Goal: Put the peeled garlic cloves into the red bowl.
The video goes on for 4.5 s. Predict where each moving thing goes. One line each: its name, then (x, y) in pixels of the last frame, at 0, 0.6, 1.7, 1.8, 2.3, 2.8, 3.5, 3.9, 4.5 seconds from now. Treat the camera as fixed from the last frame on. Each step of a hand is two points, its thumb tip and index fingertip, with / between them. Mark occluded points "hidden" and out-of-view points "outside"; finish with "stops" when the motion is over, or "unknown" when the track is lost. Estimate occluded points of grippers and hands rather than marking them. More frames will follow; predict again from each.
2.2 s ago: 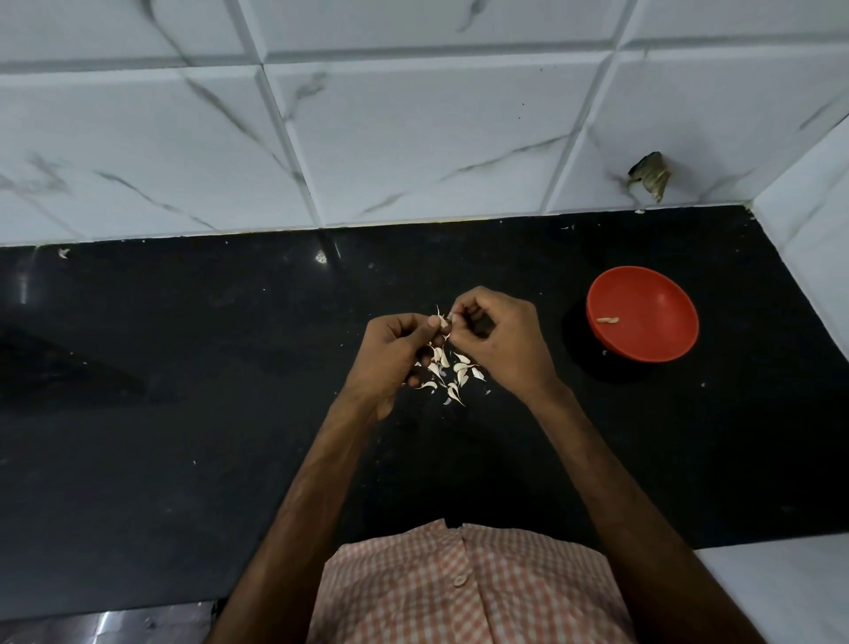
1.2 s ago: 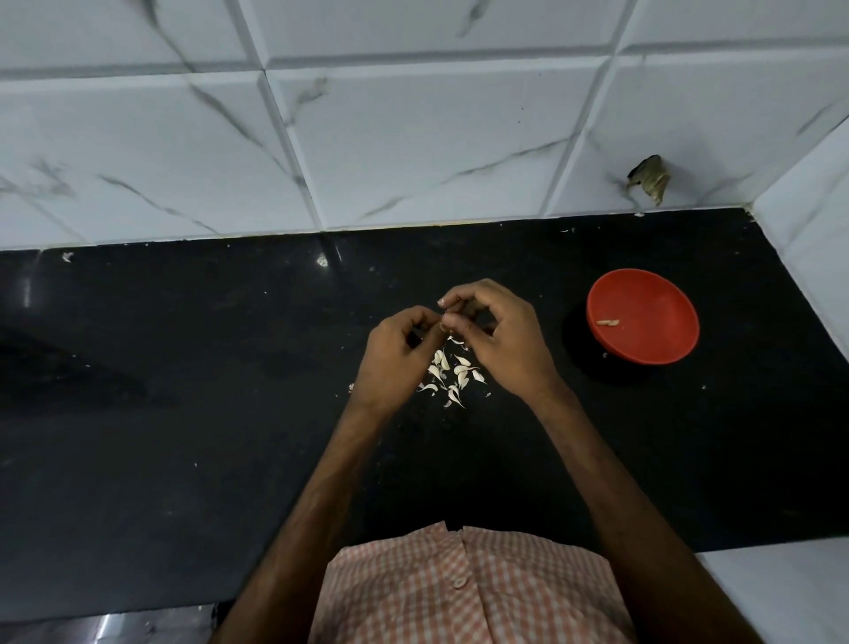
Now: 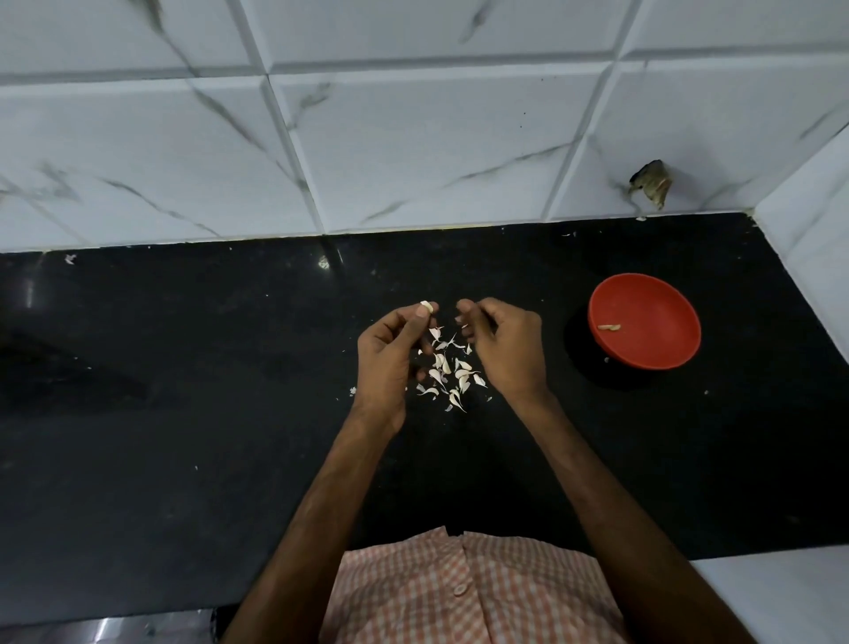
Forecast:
small garlic clove: (426, 305) (440, 313) (447, 312) (447, 311) (500, 318) (628, 343) (612, 337) stops
plump garlic clove: hidden hidden hidden hidden hidden hidden (445, 379) (444, 377) (446, 357)
left hand: (423, 313)/(438, 312) (438, 317)/(439, 316) (444, 313)/(446, 315) (440, 311)/(444, 316) (444, 311)/(451, 333) (540, 330)/(535, 358) (432, 385)/(435, 370) (436, 382)/(435, 376) (440, 361)/(441, 357)
right hand: (463, 307)/(461, 315) (445, 306)/(446, 305) (452, 317)/(440, 307) (450, 317)/(440, 306) (505, 329)/(500, 312) (648, 325)/(631, 327) (454, 412)/(444, 383) (454, 379)/(458, 364) (448, 356)/(449, 353)

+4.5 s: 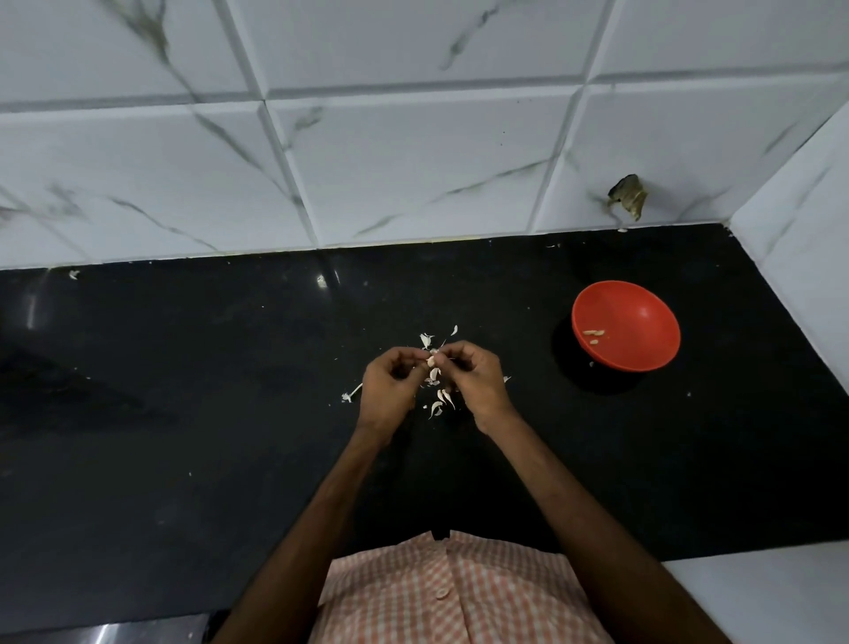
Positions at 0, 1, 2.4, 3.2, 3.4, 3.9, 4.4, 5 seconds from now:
plump garlic clove: (432, 360) (442, 352) (431, 351) (434, 345) (431, 347) (431, 342) (432, 337) (424, 330)
left hand: (427, 364)/(428, 360) (443, 358)/(440, 385) (418, 359)/(420, 382) (429, 349)/(428, 353) (423, 350)/(427, 356) (425, 348)/(430, 353) (427, 347)/(432, 344) (422, 341)/(423, 340)
right hand: (435, 359)/(435, 356) (444, 359)/(441, 364) (443, 344)/(434, 348) (440, 344)/(436, 346) (441, 345)/(435, 345) (437, 343)/(434, 345) (440, 332)/(433, 338) (434, 330)/(432, 326)

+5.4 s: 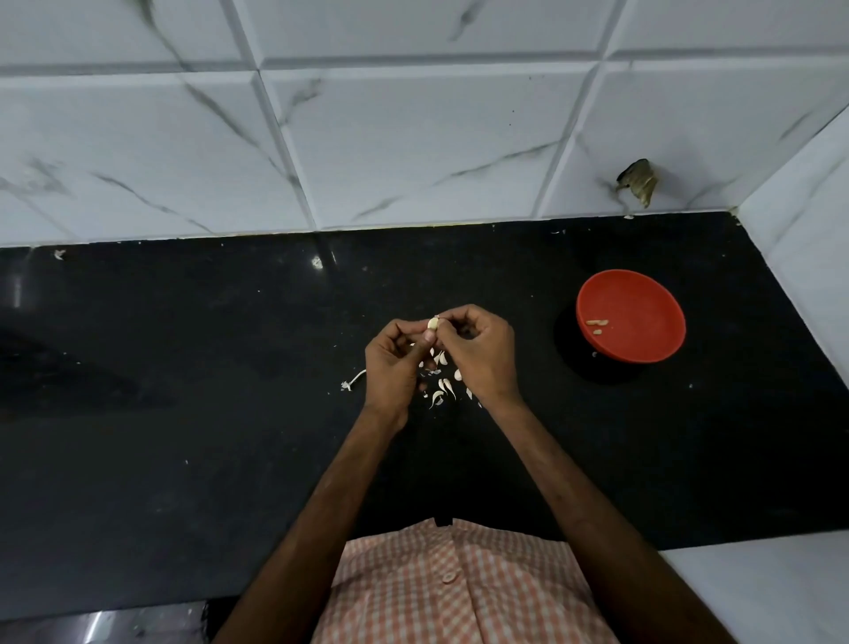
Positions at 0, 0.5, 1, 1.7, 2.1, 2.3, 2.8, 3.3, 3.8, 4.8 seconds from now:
plump garlic clove: (432, 323) (430, 323) (427, 320) (426, 316) (441, 333) (448, 342) (444, 343) (443, 343) (440, 332) (440, 326)
left hand: (432, 335)/(432, 332) (430, 334)/(428, 331) (426, 334)/(424, 326) (422, 324)/(426, 316) (439, 339)/(436, 335) (445, 349)/(446, 344) (436, 347)/(438, 345) (432, 343)/(437, 341) (423, 333)/(428, 329) (422, 333)/(424, 325)
right hand: (439, 324)/(437, 322) (434, 326)/(434, 321) (428, 322)/(433, 320) (461, 320)/(453, 309) (443, 322)/(441, 324) (444, 327)/(445, 337) (443, 332)/(441, 328) (442, 328)/(443, 327) (430, 340)/(442, 317) (440, 331)/(451, 323)

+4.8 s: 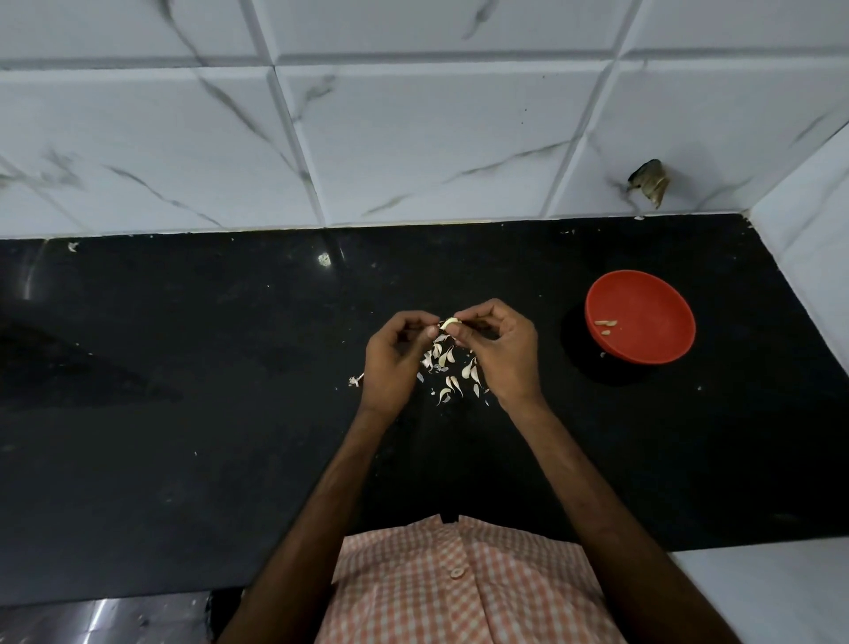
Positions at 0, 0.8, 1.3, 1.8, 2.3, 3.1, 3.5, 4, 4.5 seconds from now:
plump garlic clove: (450, 323) (445, 325) (452, 327) (559, 319) (622, 327) (606, 330) stops
slim garlic clove: hidden hidden hidden (515, 369) (515, 369) (502, 374) (478, 371) (457, 361) (464, 353)
left hand: (431, 330)/(434, 322) (437, 325)/(434, 330) (443, 323)/(447, 327) (508, 325)/(518, 323) (503, 348)/(516, 344) (452, 380)/(453, 377) (472, 372)/(471, 372) (453, 363)/(449, 371) (462, 355)/(452, 374)
right hand: (449, 328)/(460, 320) (447, 330)/(453, 327) (456, 335)/(463, 319) (565, 329)/(576, 313) (628, 317)/(626, 310) (505, 376)/(506, 375) (482, 376)/(482, 371) (463, 363)/(461, 362) (467, 357)/(462, 354)

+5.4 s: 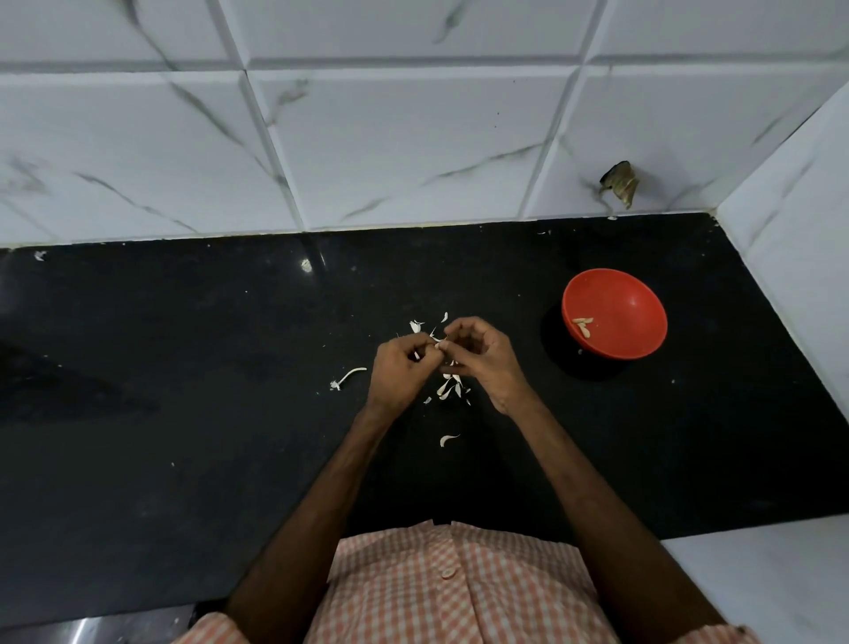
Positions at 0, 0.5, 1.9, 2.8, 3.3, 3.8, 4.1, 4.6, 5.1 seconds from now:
slim garlic clove: (438, 344) (433, 341) (426, 322) (424, 316) (429, 318) stops
left hand: (437, 346)/(439, 363) (433, 341)/(430, 360) (433, 323)/(439, 344) (421, 318)/(423, 342) (421, 317)/(420, 342) (422, 317)/(421, 343) (412, 316)/(418, 341) (409, 321)/(415, 323) (424, 327)/(421, 319)
right hand: (442, 348)/(444, 337) (442, 340)/(434, 341) (441, 318)/(440, 321) (426, 320)/(427, 328) (437, 323)/(434, 315) (433, 317)/(427, 318) (443, 315)/(433, 314) (443, 319)/(438, 310) (441, 323)/(436, 312)

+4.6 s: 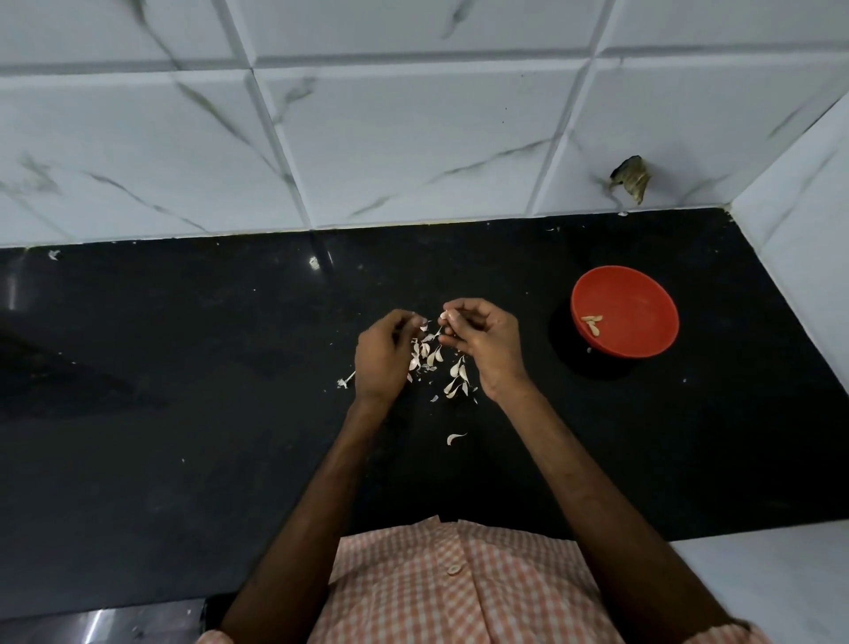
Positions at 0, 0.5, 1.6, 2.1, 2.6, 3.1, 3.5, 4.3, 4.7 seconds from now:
slim garlic clove: (443, 316) (439, 316) (423, 311) (429, 315) (434, 317) (431, 319) (434, 325) stops
left hand: (416, 320)/(422, 321) (431, 326)/(427, 317) (422, 321)/(424, 315) (427, 327)/(429, 320) (426, 323)/(433, 322) (428, 327)/(431, 324) (435, 330)/(413, 318) (425, 329)/(400, 325) (426, 328)/(405, 326)
right hand: (450, 318)/(445, 309) (448, 321)/(443, 311) (442, 319)/(441, 316) (436, 323)/(441, 323) (438, 317)/(437, 323) (452, 316)/(440, 313) (441, 321)/(435, 322) (437, 329)/(429, 321) (437, 329)/(437, 325)

